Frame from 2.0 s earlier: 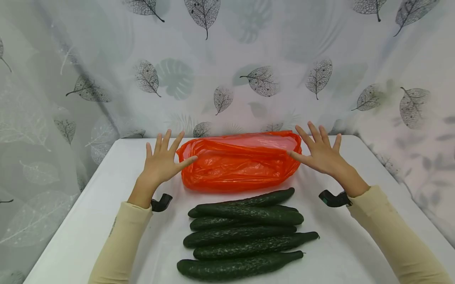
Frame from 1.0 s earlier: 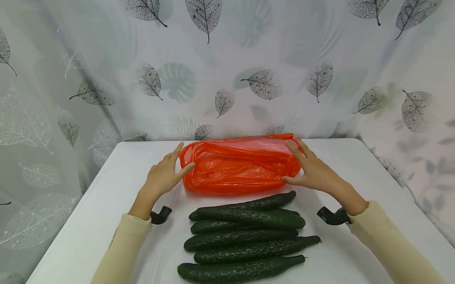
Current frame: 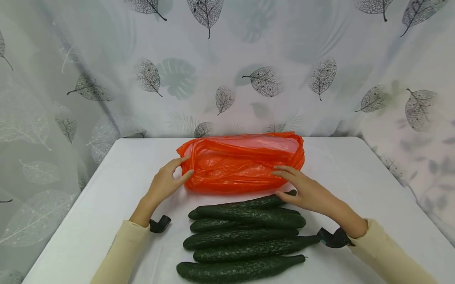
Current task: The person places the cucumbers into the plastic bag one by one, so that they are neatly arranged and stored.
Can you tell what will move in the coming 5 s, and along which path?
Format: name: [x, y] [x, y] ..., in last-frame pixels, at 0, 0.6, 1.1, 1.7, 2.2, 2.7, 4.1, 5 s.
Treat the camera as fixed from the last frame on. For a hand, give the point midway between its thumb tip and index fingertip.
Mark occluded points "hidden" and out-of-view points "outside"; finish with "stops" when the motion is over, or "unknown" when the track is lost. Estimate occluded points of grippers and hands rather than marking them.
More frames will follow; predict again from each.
short dark green cucumber: [252, 215] [252, 215] [252, 215] [251, 214] [251, 213] [251, 213] [248, 198] [248, 180]
right hand: [276, 185] [263, 204] [258, 216] [254, 218] [254, 216] [254, 215] [258, 201] [258, 181]

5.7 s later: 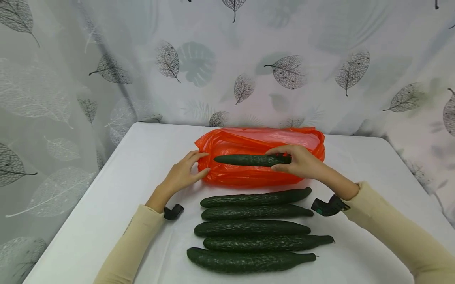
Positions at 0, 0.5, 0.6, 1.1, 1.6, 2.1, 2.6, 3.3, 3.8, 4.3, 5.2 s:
short dark green cucumber: [261, 161] [259, 155] [259, 154] [258, 150] [257, 147] [255, 145] [255, 147] [256, 150] [256, 151] stops
right hand: [271, 164] [268, 157] [268, 155] [266, 150] [265, 147] [261, 144] [260, 146] [261, 148] [264, 148] [265, 146] [262, 157]

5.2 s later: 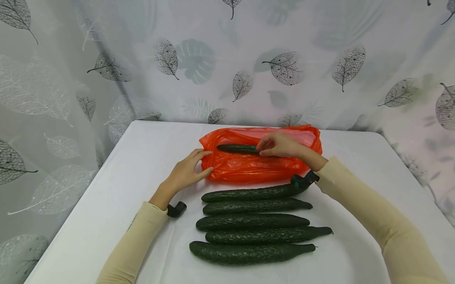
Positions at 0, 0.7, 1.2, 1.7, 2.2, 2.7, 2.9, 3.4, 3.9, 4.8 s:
right hand: [261, 152] [259, 166] [255, 178] [254, 191] [252, 193] [252, 194] [253, 194] [253, 194] [254, 192] [256, 188]

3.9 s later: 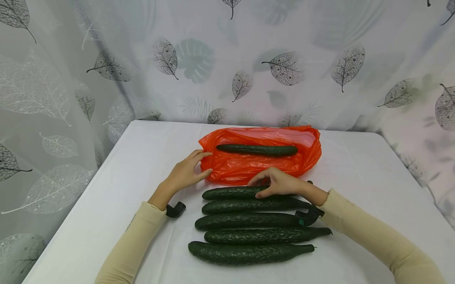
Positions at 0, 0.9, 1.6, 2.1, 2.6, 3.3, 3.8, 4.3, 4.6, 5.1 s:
long slender dark green cucumber: [256, 192] [257, 188] [255, 175] [256, 162] [255, 155] [251, 154] [254, 154] [257, 154] [256, 156] [257, 158]
right hand: [253, 192] [256, 189] [257, 175] [257, 163] [256, 156] [251, 153] [253, 154] [255, 155] stops

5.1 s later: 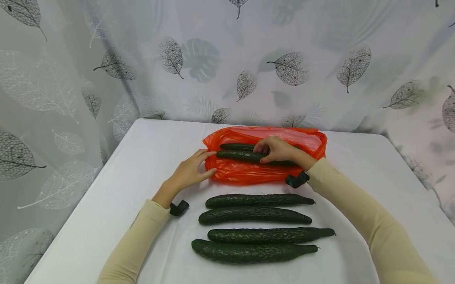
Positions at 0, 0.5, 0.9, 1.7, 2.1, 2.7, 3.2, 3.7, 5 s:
right hand: [258, 157] [259, 158] [261, 159] [263, 153] [261, 157] [259, 167] [259, 176] [260, 188] [257, 200]

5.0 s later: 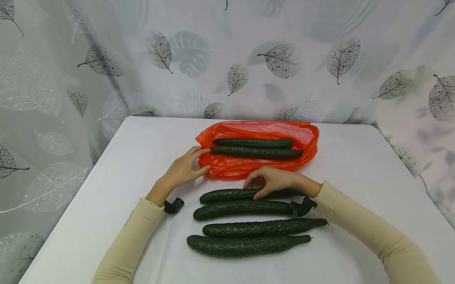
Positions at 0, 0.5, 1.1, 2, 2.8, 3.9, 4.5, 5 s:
curved dark green cucumber: [254, 194] [254, 194] [254, 192] [259, 186] [258, 176] [252, 154] [249, 151] [249, 149]
right hand: [251, 194] [250, 194] [250, 193] [256, 188] [258, 177] [251, 154] [248, 149] [247, 146]

